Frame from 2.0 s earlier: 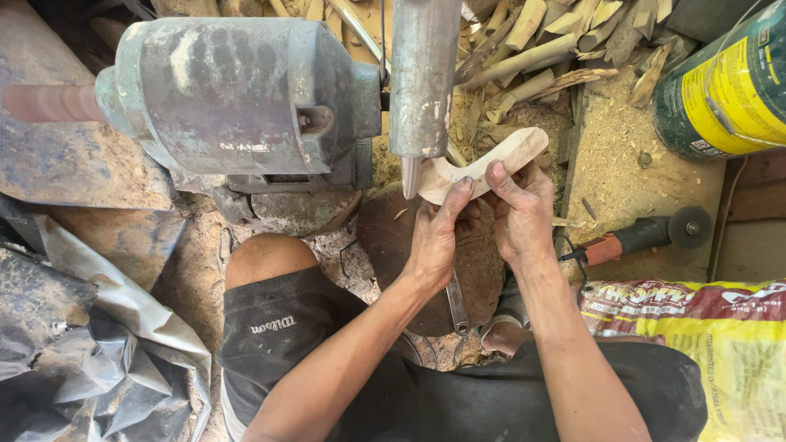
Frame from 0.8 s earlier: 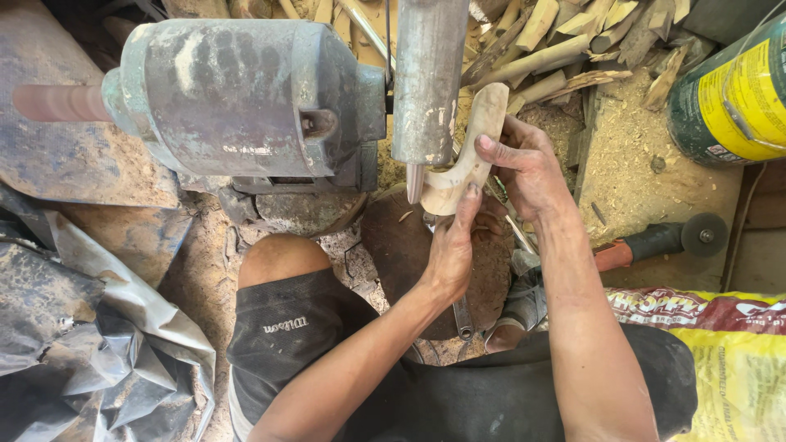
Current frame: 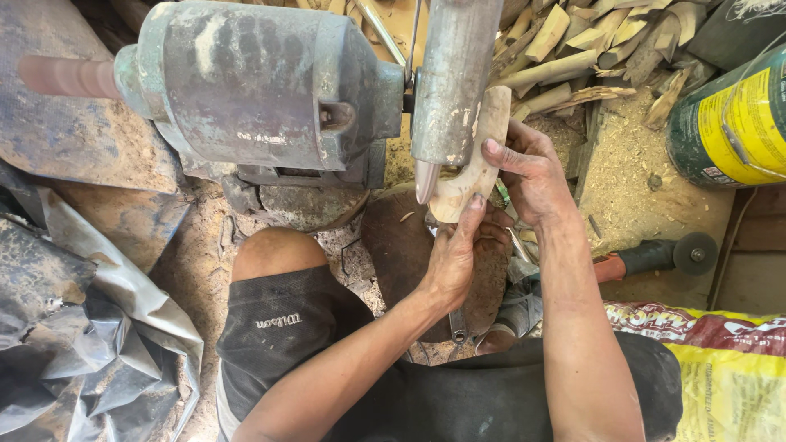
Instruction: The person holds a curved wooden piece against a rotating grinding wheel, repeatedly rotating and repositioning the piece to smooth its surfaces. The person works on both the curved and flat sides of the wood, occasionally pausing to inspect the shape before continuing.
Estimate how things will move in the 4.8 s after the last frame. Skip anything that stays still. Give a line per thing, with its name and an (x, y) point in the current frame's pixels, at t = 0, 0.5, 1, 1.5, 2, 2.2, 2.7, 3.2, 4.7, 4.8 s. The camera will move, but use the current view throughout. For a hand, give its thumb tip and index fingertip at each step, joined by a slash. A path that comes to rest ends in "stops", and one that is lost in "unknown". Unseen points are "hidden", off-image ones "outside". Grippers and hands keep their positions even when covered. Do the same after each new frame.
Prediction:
curved pale wooden piece: (479, 160) (486, 163) (498, 180) (514, 229) (492, 276) (480, 276) (463, 242) (451, 223) (465, 210) (472, 207)
left hand: (476, 200)/(500, 213) (471, 193)/(494, 196) (471, 189)/(489, 203) (501, 249)/(500, 205) (474, 255)/(492, 230) (471, 244)/(500, 244) (466, 257)/(473, 256) (455, 240)/(459, 244) (474, 222)/(477, 219) (487, 215)/(475, 194)
right hand: (489, 143)/(478, 118) (502, 147)/(495, 128) (519, 169)/(512, 158) (529, 252)/(518, 228) (547, 257)/(525, 238) (520, 248)/(497, 221) (498, 220)/(482, 199) (472, 216)/(467, 191) (475, 186)/(466, 167) (476, 177)/(466, 160)

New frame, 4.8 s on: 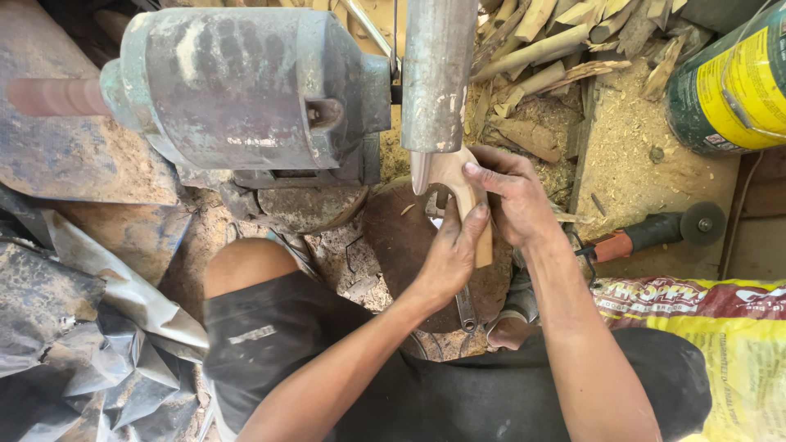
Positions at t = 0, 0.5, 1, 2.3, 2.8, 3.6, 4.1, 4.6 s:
curved pale wooden piece: (467, 199) (481, 189) (479, 210) (475, 204) (467, 210) (444, 219) (460, 214) (479, 205)
left hand: (482, 206)/(470, 185) (509, 197)/(472, 196) (459, 253)/(461, 208) (499, 235)/(500, 220) (477, 244)/(482, 227) (428, 248)/(432, 248) (454, 248)/(457, 241) (492, 237)/(486, 233)
right hand: (468, 168)/(458, 151) (476, 170)/(460, 148) (482, 245)/(485, 181) (459, 186)/(447, 162) (454, 179)/(449, 157) (455, 182)/(458, 171) (457, 178)/(455, 165) (453, 177)/(443, 158)

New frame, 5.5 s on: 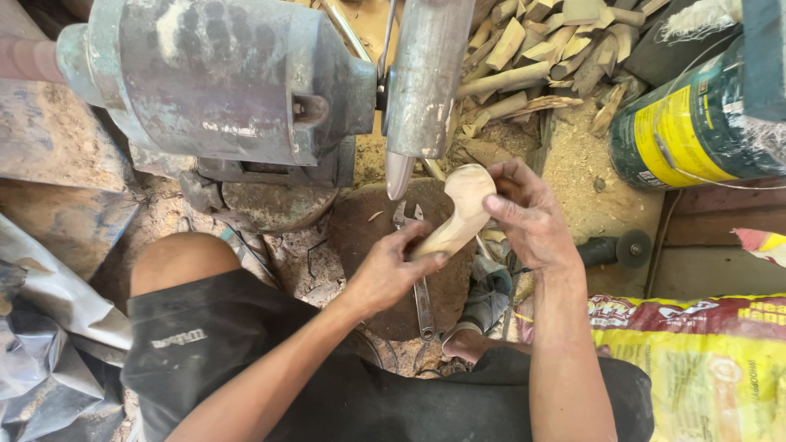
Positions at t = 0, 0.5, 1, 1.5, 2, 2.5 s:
curved pale wooden piece: (459, 221) (447, 230) (445, 226) (448, 223) (425, 221) (414, 211)
left hand: (443, 260)/(426, 226) (439, 282)/(425, 242) (444, 257)/(428, 221) (435, 263)/(424, 224) (379, 238)/(384, 206) (389, 233)/(383, 193)
right hand: (489, 201)/(487, 173) (468, 231)/(473, 194) (465, 248)/(465, 208) (476, 224)/(471, 190) (462, 225)/(451, 190) (440, 225)/(437, 185)

